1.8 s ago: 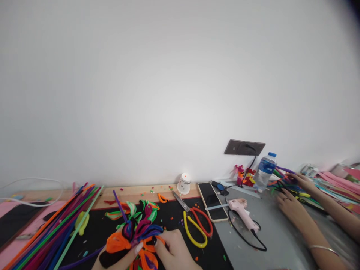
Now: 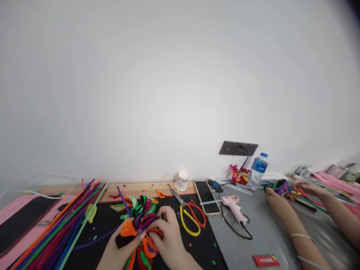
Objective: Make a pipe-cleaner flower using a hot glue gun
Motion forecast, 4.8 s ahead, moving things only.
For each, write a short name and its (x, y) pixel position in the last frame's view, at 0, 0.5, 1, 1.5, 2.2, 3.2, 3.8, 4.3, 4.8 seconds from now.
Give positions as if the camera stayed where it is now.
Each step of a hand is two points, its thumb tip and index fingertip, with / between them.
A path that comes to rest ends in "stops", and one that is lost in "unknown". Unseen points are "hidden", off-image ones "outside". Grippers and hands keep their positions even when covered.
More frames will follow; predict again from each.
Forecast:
orange and purple pipe-cleaner flower: (139, 232) (128, 222) (127, 221) (127, 221) (132, 216) (132, 217) (114, 211) (101, 209) (107, 205)
left hand: (146, 231)/(141, 223) (133, 220)/(127, 215) (131, 219)/(124, 215) (130, 219)/(124, 216) (129, 215)/(131, 208) (132, 221)/(130, 211) (112, 215)/(113, 206) (103, 211)/(100, 204) (111, 205)/(105, 195)
right hand: (155, 232)/(148, 231) (170, 212)/(166, 212) (178, 210)/(172, 206) (175, 209)/(174, 203) (170, 211)/(166, 224) (172, 210)/(167, 224) (167, 212)/(171, 219) (170, 211)/(168, 206) (171, 211)/(168, 207)

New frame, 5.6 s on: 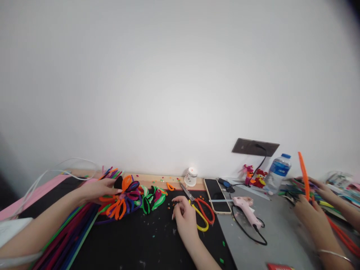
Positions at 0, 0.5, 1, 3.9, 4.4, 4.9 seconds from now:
orange and purple pipe-cleaner flower: (120, 197) (120, 194) (119, 193) (121, 188) stops
light green pipe cleaner: (89, 231) (89, 231) (89, 231) (162, 204) (168, 215) (155, 223)
right hand: (177, 205)/(173, 202) (176, 206)/(173, 204) (175, 206)/(172, 203) (186, 192)/(183, 198) (164, 213)/(161, 214) (153, 224)/(154, 233)

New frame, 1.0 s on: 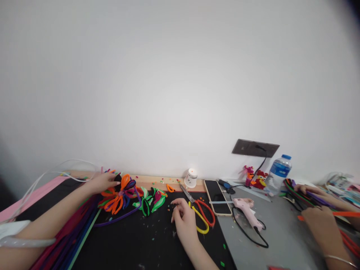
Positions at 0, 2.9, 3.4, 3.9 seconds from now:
light green pipe cleaner: (88, 231) (161, 206) (168, 218) (155, 226)
right hand: (175, 208)/(172, 205) (186, 193)/(183, 200) (164, 215)/(161, 216) (152, 227)/(154, 236)

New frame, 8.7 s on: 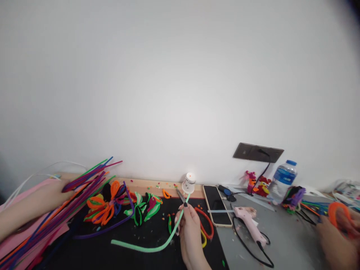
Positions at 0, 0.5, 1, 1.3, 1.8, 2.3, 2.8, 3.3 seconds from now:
light green pipe cleaner: (160, 248) (166, 254) (161, 240) (165, 226) (164, 227) (165, 225) (165, 229) (161, 218)
bunch of purple, red, blue and green pipe cleaners: hidden hidden hidden (158, 222) (158, 223) (154, 220) (154, 223) (147, 216)
right hand: (184, 207)/(180, 209) (185, 205)/(181, 209) (176, 206)/(174, 212) (177, 205)/(176, 210) (178, 204)/(174, 211) (184, 205)/(189, 197) (163, 233)/(155, 227) (184, 207)/(181, 208)

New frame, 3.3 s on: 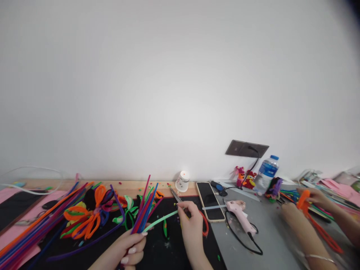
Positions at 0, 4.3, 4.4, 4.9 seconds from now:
light green pipe cleaner: (155, 224) (150, 254) (150, 253) (152, 247)
bunch of purple, red, blue and green pipe cleaners: (139, 224) (150, 240) (149, 240) (147, 237)
left hand: (147, 231)/(141, 238) (149, 242)/(151, 250) (149, 239)/(152, 247) (151, 240)/(152, 247)
right hand: (179, 209)/(176, 209) (161, 223)/(166, 227) stops

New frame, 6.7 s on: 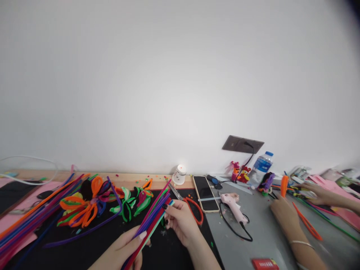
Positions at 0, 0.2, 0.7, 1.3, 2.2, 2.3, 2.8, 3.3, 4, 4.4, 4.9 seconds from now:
light green pipe cleaner: (152, 232) (152, 232) (153, 231) (154, 232) (152, 231) (152, 231) (152, 233) (155, 234) (154, 229) (156, 222) (172, 209)
bunch of purple, red, blue and green pipe cleaners: (147, 224) (148, 224) (148, 225) (148, 227) (146, 227) (146, 227) (146, 228) (149, 229) (141, 232) (140, 236) (143, 235)
left hand: (148, 228)/(151, 239) (146, 229)/(149, 243) (147, 227)/(150, 247) (148, 230)/(150, 247) (145, 222)/(149, 236) (145, 223)/(149, 237) (148, 227)/(150, 234) (150, 232)/(148, 234) (145, 220)/(146, 247) (147, 223)/(140, 251) (148, 226)/(147, 241)

